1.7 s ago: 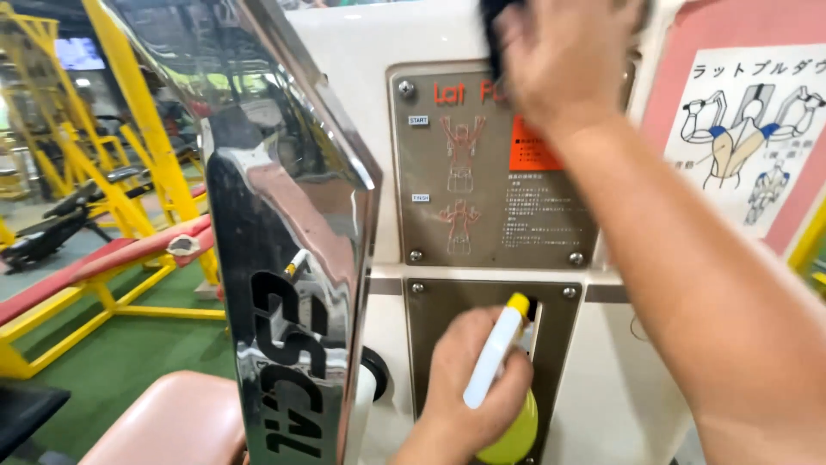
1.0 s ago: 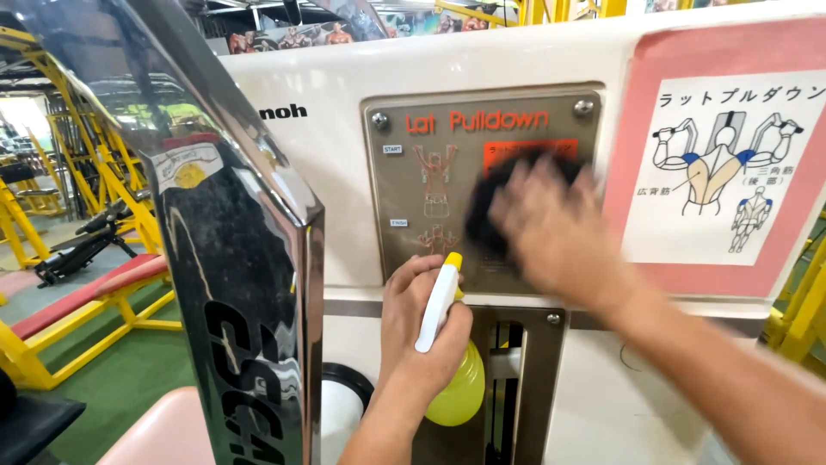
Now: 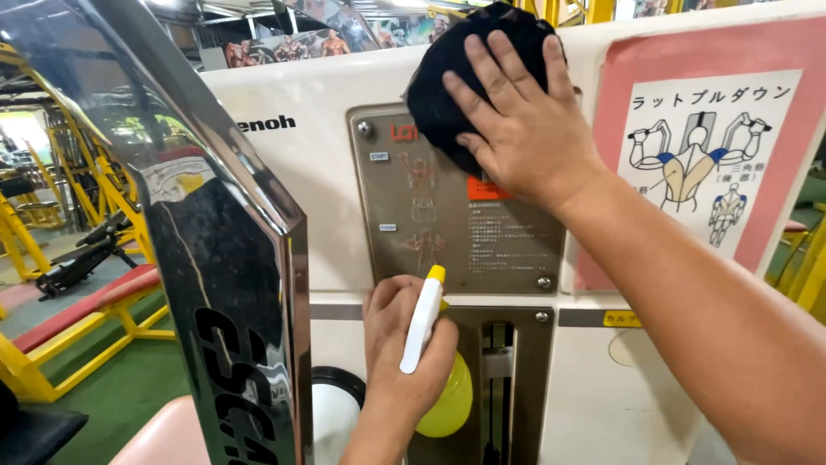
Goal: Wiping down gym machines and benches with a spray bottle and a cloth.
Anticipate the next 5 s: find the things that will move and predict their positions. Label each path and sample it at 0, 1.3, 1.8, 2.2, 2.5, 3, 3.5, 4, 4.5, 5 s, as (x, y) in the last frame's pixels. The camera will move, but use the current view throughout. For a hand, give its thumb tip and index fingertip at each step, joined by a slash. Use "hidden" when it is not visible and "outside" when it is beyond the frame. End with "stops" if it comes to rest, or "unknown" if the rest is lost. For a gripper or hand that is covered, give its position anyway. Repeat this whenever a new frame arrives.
yellow spray bottle with white trigger head: (436, 359) (551, 336) (562, 363) (592, 349) (570, 341) (559, 345) (581, 345) (615, 388) outside outside
black cloth: (480, 80) (647, 57) (654, 178) (554, 171) (712, 21) (795, 97) (685, 104) (688, 297) (541, 346) (594, 294)
left hand: (436, 324)/(434, 300) (562, 297)/(563, 274) (571, 326)/(573, 300) (597, 311)/(601, 288) (580, 302)/(586, 279) (567, 308)/(574, 287) (588, 310)/(598, 283) (602, 346)/(604, 316) (654, 423)/(644, 391) (657, 444)/(647, 409)
right hand: (458, 162)/(437, 109) (574, 106)/(611, 22) (621, 229)/(622, 172) (545, 205)/(541, 145) (617, 63)/outside (719, 144)/(802, 74) (618, 148)/(662, 77) (685, 342)/(649, 304) (563, 387)/(527, 359) (613, 342)/(574, 317)

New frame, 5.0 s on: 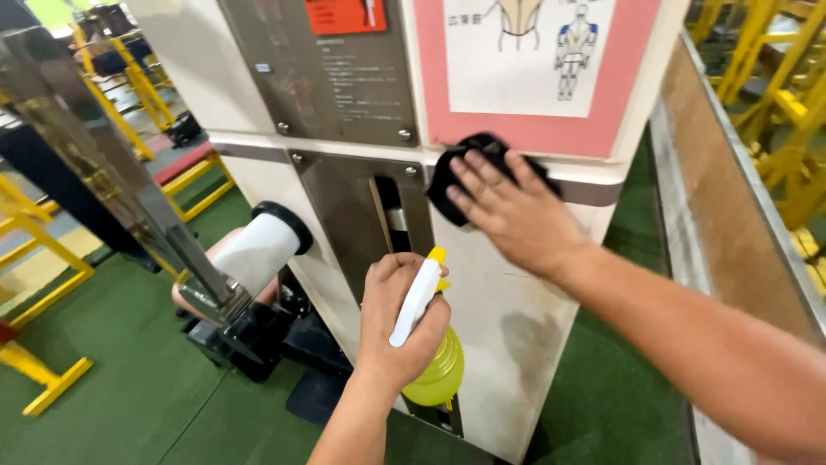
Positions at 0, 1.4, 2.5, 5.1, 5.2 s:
yellow spray bottle with white trigger head: (429, 336) (589, 240) (648, 286) (700, 134) (703, 119)
black cloth: (484, 178) (593, 141) (562, 249) outside (580, 46)
left hand: (436, 308)/(442, 281) (587, 217)/(593, 180) (640, 256)/(639, 227) (673, 121)/(670, 88) (675, 105)/(673, 74)
right hand: (490, 228)/(456, 198) (585, 172)/(602, 98) (554, 268)/(564, 238) (574, 43)/outside (584, 97)/(585, 42)

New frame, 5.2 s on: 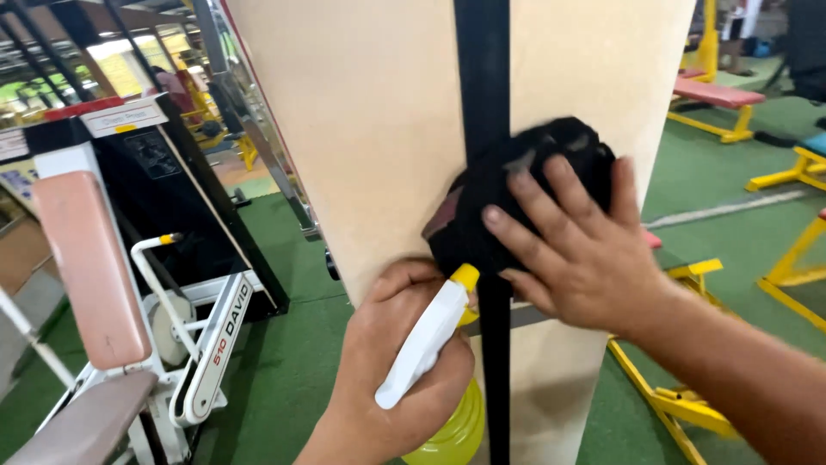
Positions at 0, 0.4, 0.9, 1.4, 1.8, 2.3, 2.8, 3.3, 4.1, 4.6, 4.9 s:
yellow spray bottle with white trigger head: (439, 385) (561, 327) (618, 324) (628, 311) (655, 268) (692, 253) (691, 300) (730, 306) (626, 174) (648, 129) (647, 138)
black cloth: (516, 200) (552, 197) (597, 193) (515, 143) (564, 117) (508, 170) (507, 160) (603, 188) outside outside (468, 35)
left hand: (450, 342)/(468, 304) (555, 286)/(567, 244) (605, 283)/(592, 242) (623, 271)/(608, 222) (660, 250)/(647, 211) (692, 238)/(657, 222) (683, 288)/(652, 270) (710, 296)/(681, 265) (624, 174)/(601, 153) (645, 132)/(624, 115) (643, 136)/(618, 120)

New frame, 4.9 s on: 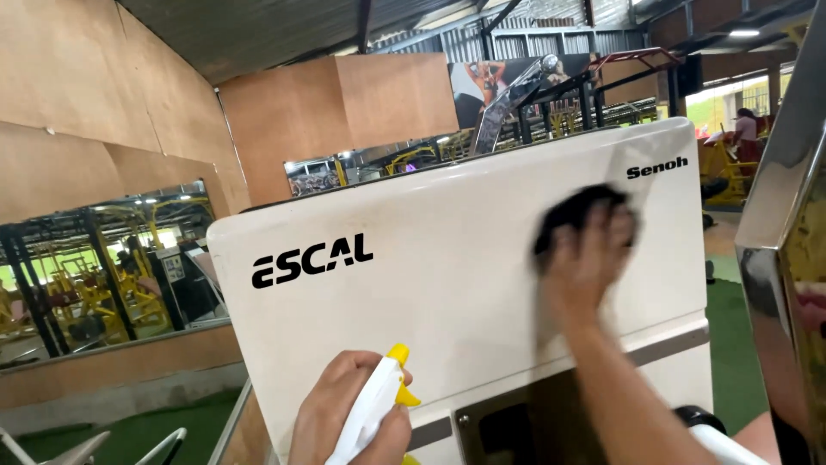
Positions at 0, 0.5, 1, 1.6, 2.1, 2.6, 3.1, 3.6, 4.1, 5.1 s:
yellow spray bottle with white trigger head: (374, 413) (277, 454) outside outside (450, 383) (497, 348) outside outside outside outside
black cloth: (583, 230) (442, 197) (355, 350) (399, 388) (649, 241) (656, 145) (511, 390) outside outside outside
left hand: (387, 416)/(401, 384) (292, 462)/(304, 431) outside outside/(415, 452) (463, 383)/(473, 359) (504, 361)/(514, 333) outside/(454, 459) outside outside outside
right hand: (555, 241)/(584, 218) (407, 207)/(424, 160) (349, 384)/(346, 333) (407, 427)/(387, 380) (627, 238)/(663, 216) (645, 149)/(679, 128) (500, 415)/(528, 378) outside outside outside

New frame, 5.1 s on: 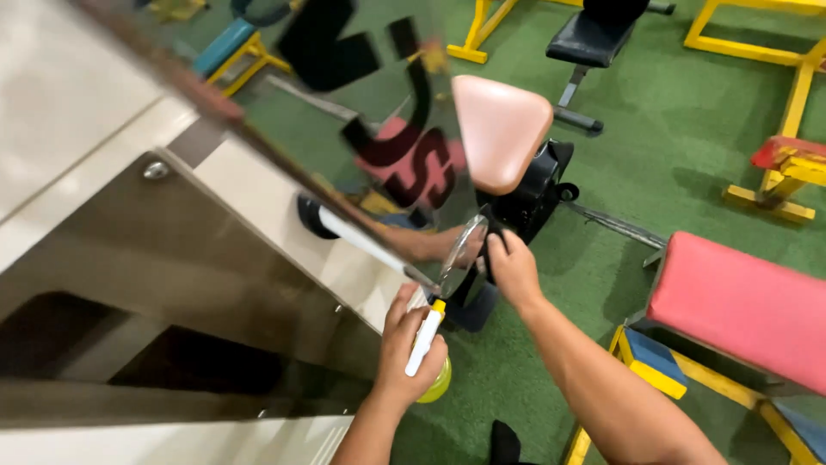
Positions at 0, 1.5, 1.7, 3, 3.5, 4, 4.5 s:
yellow spray bottle with white trigger head: (429, 357) (438, 347) (441, 345) (500, 375) (482, 391) stops
black cloth: (490, 252) (476, 285) (485, 262) (487, 292) (452, 327) (539, 282) (503, 293)
left hand: (437, 344)/(432, 316) (447, 326)/(456, 303) (450, 323)/(456, 299) (496, 346)/(483, 338) (477, 363)/(467, 358) stops
right hand: (488, 248)/(487, 238) (471, 281)/(480, 258) (481, 263)/(485, 242) (490, 302)/(486, 268) (481, 337)/(458, 319) (538, 288)/(528, 270) (521, 242)/(525, 230)

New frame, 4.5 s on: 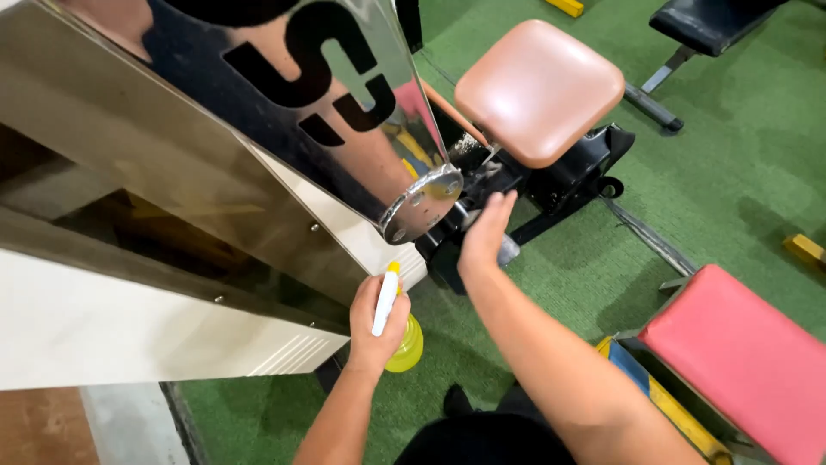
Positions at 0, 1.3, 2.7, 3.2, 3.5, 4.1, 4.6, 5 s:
yellow spray bottle with white trigger head: (395, 322) (448, 313) (595, 235) (578, 179) (547, 151) (543, 129) (577, 112) (659, 84)
black cloth: (462, 248) (434, 190) (606, 195) (608, 119) (568, 101) (568, 74) (586, 68) (666, 126)
left hand: (402, 299)/(397, 287) (453, 290)/(448, 277) (603, 227)/(605, 213) (584, 167)/(583, 158) (550, 143)/(548, 137) (546, 122)/(543, 119) (582, 108)/(581, 103) (662, 81)/(660, 76)
right hand: (494, 201)/(508, 193) (449, 197)/(435, 197) (623, 192)/(608, 196) (615, 118)/(609, 110) (569, 116)/(563, 103) (565, 89)/(564, 73) (586, 83)/(589, 67) (670, 119)/(663, 125)

